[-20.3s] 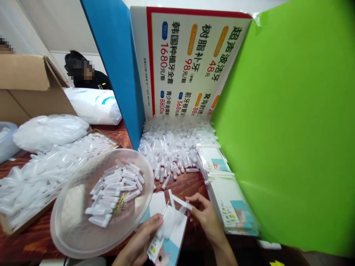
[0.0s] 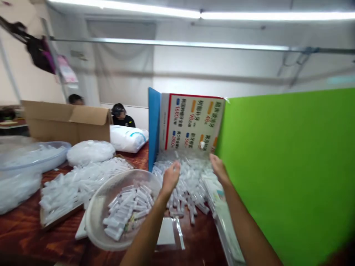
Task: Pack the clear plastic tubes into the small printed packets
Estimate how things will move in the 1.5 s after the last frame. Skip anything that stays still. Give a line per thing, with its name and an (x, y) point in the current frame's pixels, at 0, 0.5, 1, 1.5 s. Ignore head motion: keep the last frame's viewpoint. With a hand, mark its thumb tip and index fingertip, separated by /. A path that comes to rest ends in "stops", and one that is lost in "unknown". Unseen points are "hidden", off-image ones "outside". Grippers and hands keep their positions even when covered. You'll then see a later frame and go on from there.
left hand: (178, 166)/(184, 167) (66, 228)/(65, 226) (48, 229)/(52, 218) (135, 191)/(138, 187)
right hand: (209, 157)/(209, 157) (141, 188)/(142, 190) (138, 188)/(141, 186) (155, 186)/(153, 184)

